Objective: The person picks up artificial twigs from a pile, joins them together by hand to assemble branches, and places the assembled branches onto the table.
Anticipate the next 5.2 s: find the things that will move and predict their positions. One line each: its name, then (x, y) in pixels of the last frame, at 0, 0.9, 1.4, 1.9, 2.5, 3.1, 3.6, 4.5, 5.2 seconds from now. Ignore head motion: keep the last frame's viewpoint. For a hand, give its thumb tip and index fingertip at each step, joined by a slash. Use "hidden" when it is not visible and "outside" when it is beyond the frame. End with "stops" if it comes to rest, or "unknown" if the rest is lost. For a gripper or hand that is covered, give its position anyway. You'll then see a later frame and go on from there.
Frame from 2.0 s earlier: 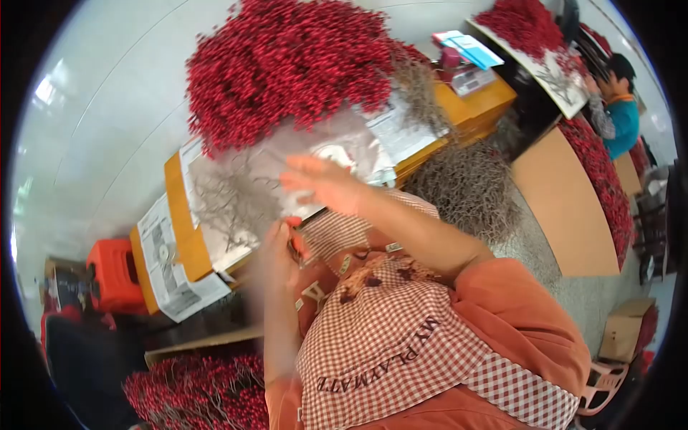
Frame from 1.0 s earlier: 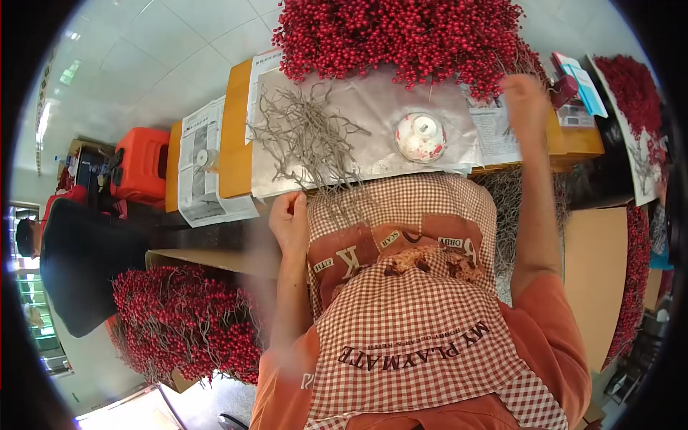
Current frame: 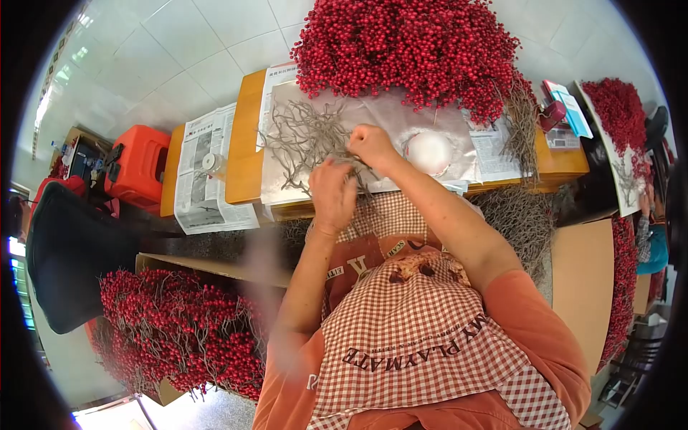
small orange snips: hidden hidden hidden (366, 153) (406, 176) (446, 202) hidden hidden (327, 202)
bunch of brown twigs: (328, 145) (328, 140) (370, 46) (360, 154) (404, 193) (442, 174) (449, 231) (529, 123) hidden
left hand: (352, 179)/(348, 164) (352, 190)/(357, 179) (342, 166)/(341, 158) (364, 151)/(367, 138) (396, 183)/(398, 187) (434, 181)/(439, 188) (392, 196)/(389, 216) (290, 222)/(293, 220) (328, 201)/(328, 195)
right hand: (338, 147)/(350, 150) (345, 145)/(347, 141) (401, 103)/(399, 102) (392, 163)/(389, 160) (411, 230)/(406, 192) (450, 225)/(446, 209) (480, 266)/(477, 252) (541, 119)/(544, 112) (346, 184)/(354, 191)

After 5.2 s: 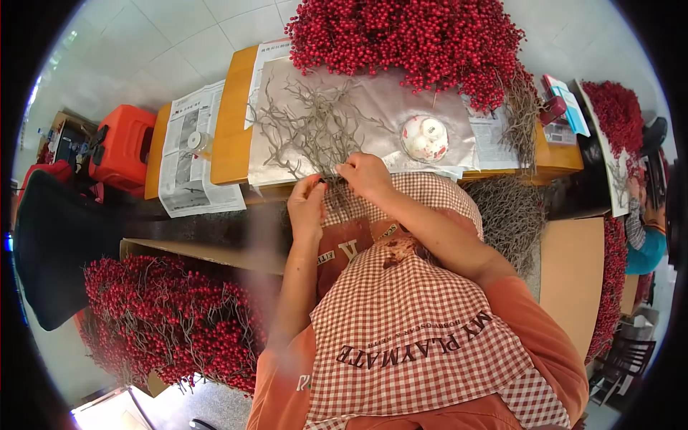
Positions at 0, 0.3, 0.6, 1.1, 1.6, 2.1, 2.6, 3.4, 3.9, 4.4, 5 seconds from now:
small orange snips: (318, 185) (324, 196) (322, 181) (341, 178) (362, 174) (375, 181) (373, 186) (382, 194) (387, 184) (378, 200) (376, 209)
bunch of brown twigs: (326, 150) (328, 157) (333, 148) (384, 122) (370, 178) (379, 203) (390, 202) (396, 208) (395, 192) (382, 209) (378, 194)
forked brown twig: hidden hidden hidden (353, 35) (352, 60) stops
left hand: (319, 184)/(319, 178) (320, 180)/(318, 177) (317, 165)/(318, 171) (312, 156)/(302, 149) (357, 161)/(370, 168) (384, 187)/(372, 179) (380, 188)/(371, 181) (387, 200)/(383, 194) (366, 190)/(377, 184) (372, 214)/(369, 187) (373, 203)/(375, 203)
right hand: (338, 166)/(347, 173) (338, 172)/(351, 178) (344, 155)/(349, 160) (400, 149)/(401, 150) (392, 193)/(395, 195) (409, 227)/(407, 223) (404, 207)/(404, 216) (416, 206)/(397, 203) (419, 184)/(415, 193) (410, 222)/(418, 218) (404, 215)/(416, 203)

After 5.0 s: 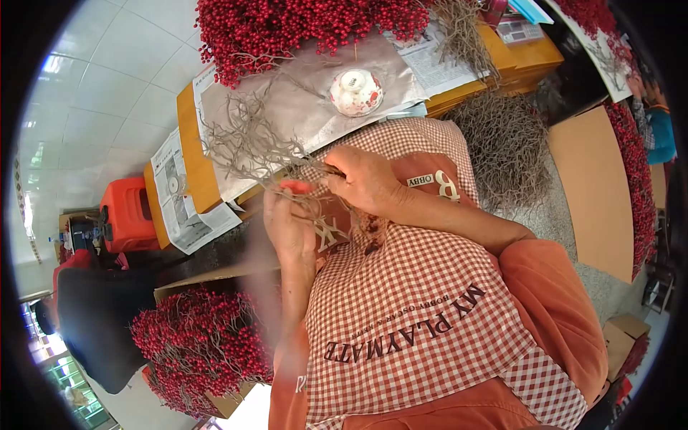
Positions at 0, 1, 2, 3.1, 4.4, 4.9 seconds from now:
small orange snips: (296, 187) hidden hidden (276, 176) (275, 161) (296, 202)
bunch of brown twigs: (296, 172) (346, 144) (463, 10) hidden hidden hidden
bunch of brown twigs: hidden hidden hidden (261, 143) (310, 92) (289, 175)
left hand: (291, 183)/(293, 182) (271, 174)/(288, 197) (233, 221)/(235, 222) (267, 175)/(267, 164) (267, 174)/(269, 146) (288, 203)/(284, 180)
right hand: (327, 181)/(334, 164) (402, 137)/(407, 130) outside (285, 176)/(287, 148) (340, 129)/(335, 111) (335, 200)/(339, 170)

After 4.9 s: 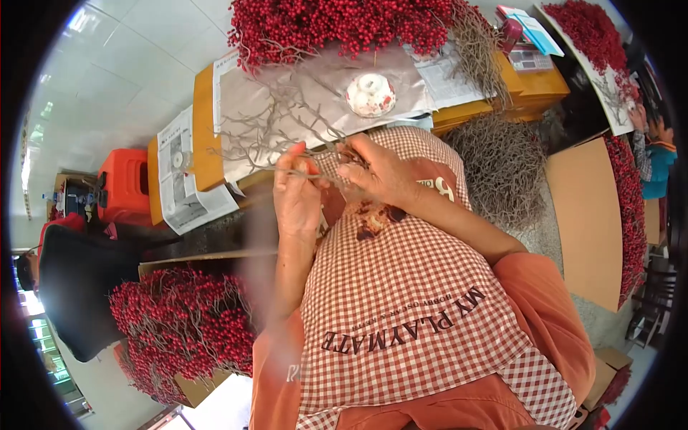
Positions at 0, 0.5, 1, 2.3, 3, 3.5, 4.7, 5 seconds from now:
small orange snips: (308, 169) (322, 179) (335, 182) (241, 221) (264, 183) (436, 155) (299, 191) hidden
bunch of brown twigs: (306, 145) (294, 184) (314, 174) (451, 119) (460, 75) (430, 123) (483, 41) hidden
left hand: (302, 168)/(301, 151) (323, 183)/(318, 172) (325, 180)/(332, 179) (239, 213)/(251, 224) (285, 194)/(288, 199) (429, 142)/(432, 138) (294, 190)/(297, 187) (245, 178)/(242, 176)
right hand: (342, 170)/(348, 150) (359, 214)/(352, 181) (368, 205)/(365, 191) (490, 149)/(480, 149) (485, 140)/(480, 142) (458, 184)/(456, 183) (496, 46)/(513, 34) (448, 61)/(449, 51)

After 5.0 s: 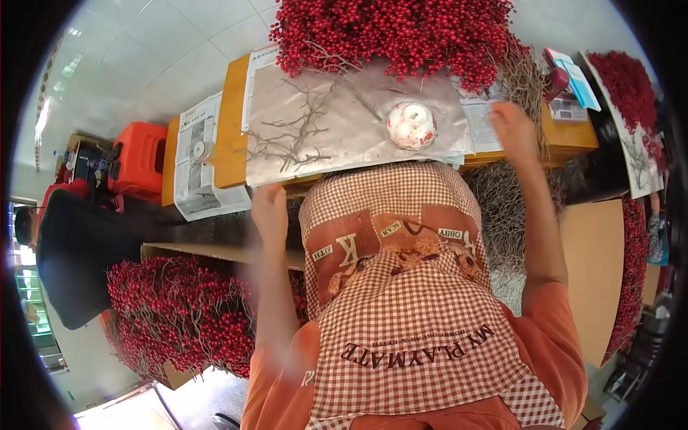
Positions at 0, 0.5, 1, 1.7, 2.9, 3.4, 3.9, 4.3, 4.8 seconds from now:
small orange snips: hidden hidden hidden (301, 183) (312, 180) (332, 199) (331, 208) (329, 215) (327, 225)
bunch of brown twigs: (292, 138) (293, 135) (299, 130) (302, 143) (303, 162) (323, 166) (302, 184) (286, 214) (294, 191)
left hand: (279, 189)/(276, 186) (295, 166)/(291, 156) (284, 157)/(279, 149) (300, 179)/(279, 157) (305, 183)/(304, 167) (339, 209)/(332, 200) (345, 224)/(337, 227) (307, 223)/(307, 231) (316, 215)/(321, 222)
right hand: (492, 116)/(495, 106) (311, 129)/(309, 125) (322, 124)/(324, 122) (324, 149)/(325, 149) (330, 172)/(332, 175) (349, 208)/(348, 202) (357, 227)/(358, 221) (492, 218)/(489, 213) (365, 259)/(370, 250)

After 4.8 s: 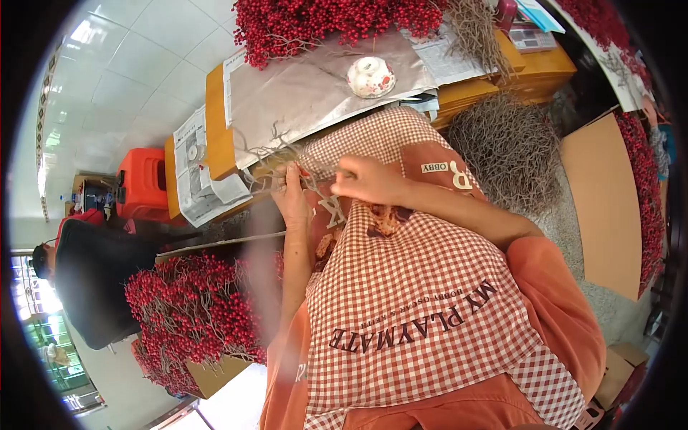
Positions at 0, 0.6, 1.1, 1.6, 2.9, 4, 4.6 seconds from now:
small orange snips: (302, 171) hidden hidden (265, 163) (263, 175) (279, 160) (291, 169)
bunch of brown twigs: (279, 163) (279, 165) (257, 174) (258, 175) (286, 144) (307, 143) (300, 174)
left hand: (291, 164)/(296, 169) (291, 166)/(301, 166) (250, 173)/(277, 202) (246, 166)/(261, 161) (252, 176)/(260, 178) (266, 159)/(277, 156) (283, 162)/(289, 166)
right hand: (340, 191)/(345, 183) (325, 182)/(333, 173) (323, 171)/(324, 163) (338, 165)/(343, 136) (346, 158)/(342, 158) (359, 157)/(357, 156) (361, 184)/(358, 175)

